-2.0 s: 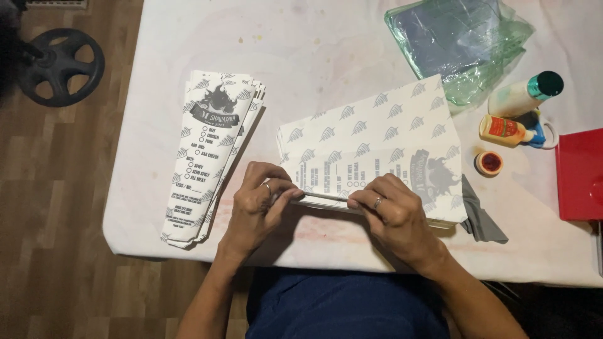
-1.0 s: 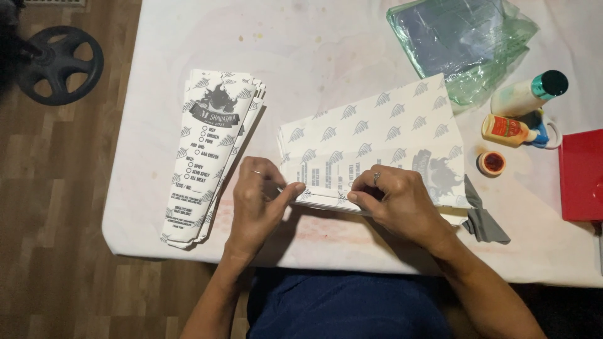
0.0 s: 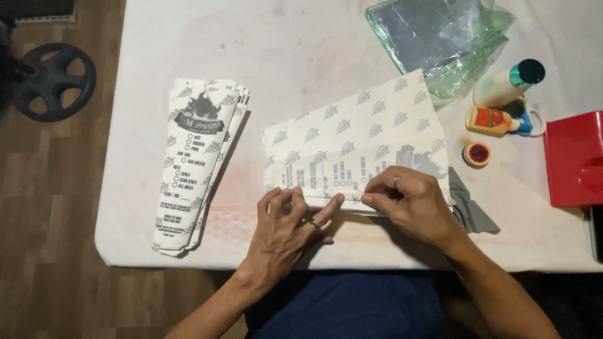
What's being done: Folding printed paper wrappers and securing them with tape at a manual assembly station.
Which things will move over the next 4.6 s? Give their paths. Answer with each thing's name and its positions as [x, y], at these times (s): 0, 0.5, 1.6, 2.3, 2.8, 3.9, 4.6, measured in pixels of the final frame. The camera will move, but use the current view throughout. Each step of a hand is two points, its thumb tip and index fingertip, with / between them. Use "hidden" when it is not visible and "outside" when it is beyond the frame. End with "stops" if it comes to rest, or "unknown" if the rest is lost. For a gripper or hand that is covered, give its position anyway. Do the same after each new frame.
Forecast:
small round orange cap: [476, 154] [476, 154] [476, 154] hidden hidden [354, 206] hidden
left hand: [336, 239]/[339, 198] [305, 216]/[353, 196] [311, 216]/[356, 196] [317, 221]/[356, 193] [330, 236]/[354, 196] [349, 238]/[334, 190] [366, 215]/[360, 200]
right hand: [363, 196]/[368, 195] [389, 198]/[401, 199] [444, 195]/[447, 192] [406, 211]/[404, 194] [425, 223]/[424, 206] [346, 227]/[353, 186] [369, 213]/[366, 206]

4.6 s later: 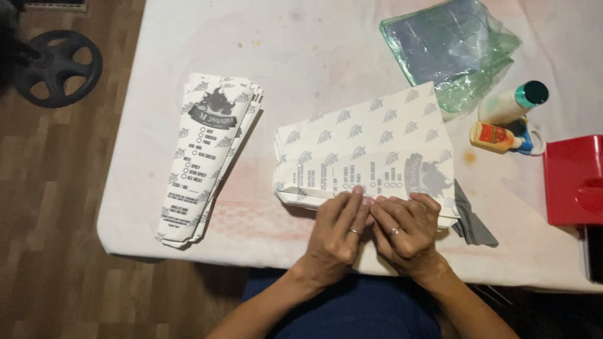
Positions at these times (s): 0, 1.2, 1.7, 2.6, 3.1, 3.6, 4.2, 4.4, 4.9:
printed white paper wrapper: [369, 156] [368, 153] [371, 145] [355, 152] [365, 162] [366, 165] [372, 166] stops
left hand: [373, 215]/[368, 200] [275, 201]/[277, 184] [350, 220]/[349, 208] [362, 213]/[350, 186] [346, 206]/[343, 192] [319, 180]/[325, 177] [315, 177]/[320, 176] [316, 177]/[321, 176] [322, 183]/[326, 184]
right hand: [375, 214]/[372, 207] [368, 197]/[371, 201] [365, 192]/[367, 192] [363, 159]/[368, 151] [357, 186]/[359, 189] [369, 190]/[368, 190] [400, 198]/[401, 202] [400, 195]/[401, 200] [397, 196]/[402, 197]

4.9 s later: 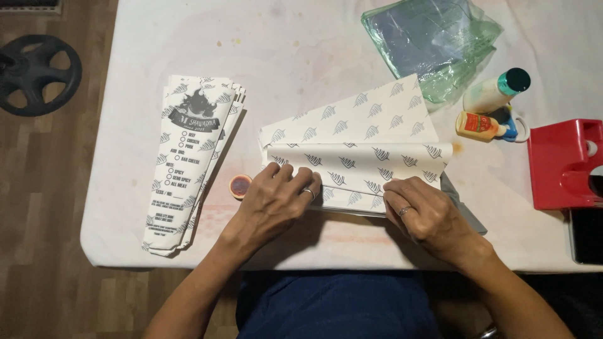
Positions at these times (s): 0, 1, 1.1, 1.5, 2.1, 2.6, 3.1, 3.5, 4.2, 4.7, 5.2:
printed white paper wrapper: [356, 168] [349, 173] [349, 171] [351, 168] [353, 170] [349, 172] [367, 165] [354, 171] [335, 143] [188, 152] [187, 146]
small round orange cap: [240, 186] [240, 186] [240, 186] hidden hidden hidden hidden hidden [463, 163] [466, 163] [474, 161]
left hand: [309, 184]/[312, 186] [356, 219]/[357, 181] [359, 221]/[358, 181] [323, 214]/[350, 186] [326, 212]/[355, 192] [323, 210]/[357, 185] [327, 214]/[352, 195] [357, 223]/[359, 184] [300, 156]/[306, 150] [214, 190]/[165, 173] [202, 192]/[169, 176]
right hand: [384, 194]/[388, 195] [389, 208]/[388, 200] [388, 210]/[395, 199] [224, 201]/[221, 194] [308, 162]/[298, 149] [387, 164]/[378, 146] [268, 167]/[255, 158] [452, 158]/[449, 141] [464, 167]/[465, 153] [465, 168]/[468, 150] [375, 214]/[381, 201]

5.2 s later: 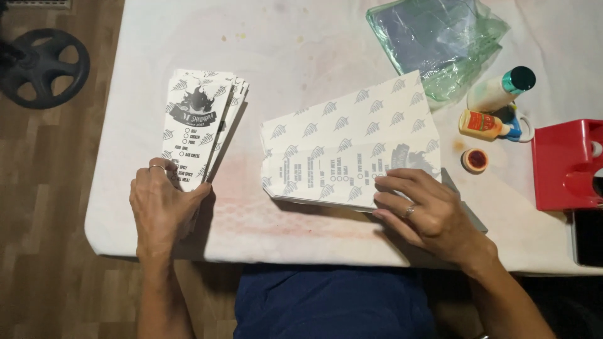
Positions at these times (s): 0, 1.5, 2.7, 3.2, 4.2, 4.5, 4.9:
printed white paper wrapper: [188, 141] [186, 155] stops
left hand: [203, 187]/[170, 170] [323, 195]/[321, 184] [315, 194]/[309, 191] [288, 182]/[282, 185] [286, 177]/[275, 183] [305, 198]/[308, 189] [325, 233]/[331, 191]
right hand: [372, 211]/[379, 198] [366, 204]/[368, 196] [343, 199]/[344, 198] [345, 194]/[348, 197] [348, 188]/[349, 183] [354, 188]/[361, 187] [369, 193]/[374, 192]

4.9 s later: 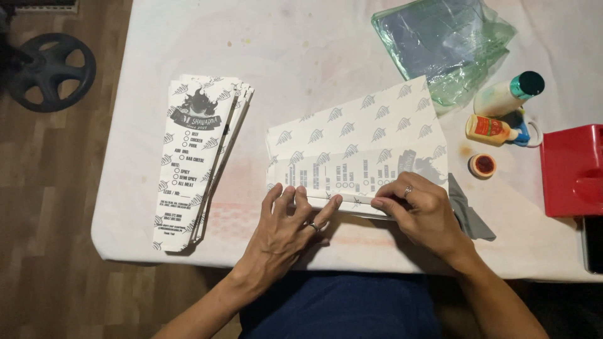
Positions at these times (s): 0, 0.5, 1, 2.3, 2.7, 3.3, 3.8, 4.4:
small round orange cap: [482, 166] [482, 166] [482, 166] hidden hidden hidden [315, 196] [289, 188]
left hand: [329, 239]/[335, 198] [303, 225]/[351, 197] [304, 217]/[357, 198] [298, 227]/[354, 199] [310, 232]/[352, 198] [332, 222]/[320, 185] [338, 225]/[329, 189] [359, 214]/[348, 195]
right hand: [374, 199]/[379, 198] [384, 202]/[397, 200] [393, 201]/[403, 199] [420, 225]/[413, 204] [373, 222]/[366, 202] [323, 202]/[315, 174] [321, 207]/[321, 165] [360, 210]/[359, 200]

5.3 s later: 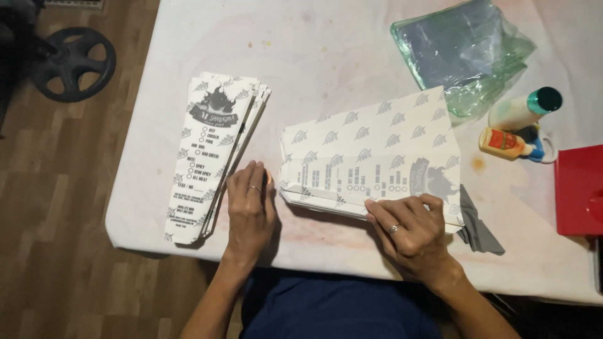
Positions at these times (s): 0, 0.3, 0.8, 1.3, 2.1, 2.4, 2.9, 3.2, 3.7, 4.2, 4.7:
printed white paper wrapper: [377, 158] [375, 158] [377, 147] [375, 151] [368, 167] [371, 168] [375, 170] [373, 171] [375, 174] [373, 176] [390, 180]
left hand: [271, 181]/[262, 163] [320, 220]/[314, 203] [354, 223]/[352, 206] [366, 218]/[355, 190] [363, 214]/[349, 192] [321, 180]/[325, 174] [321, 179]/[325, 177] [319, 179]/[323, 177] [333, 186]/[334, 187] [340, 201]/[348, 182] [363, 228]/[345, 220]
right hand: [370, 208]/[367, 205] [367, 203]/[372, 204] [366, 189]/[369, 192] [372, 100]/[375, 97] [368, 191]/[368, 190] [367, 190]/[369, 192] [398, 202]/[397, 202] [406, 204]/[406, 207] [406, 203]/[407, 204] [420, 209]/[408, 202] [325, 185]/[322, 183]

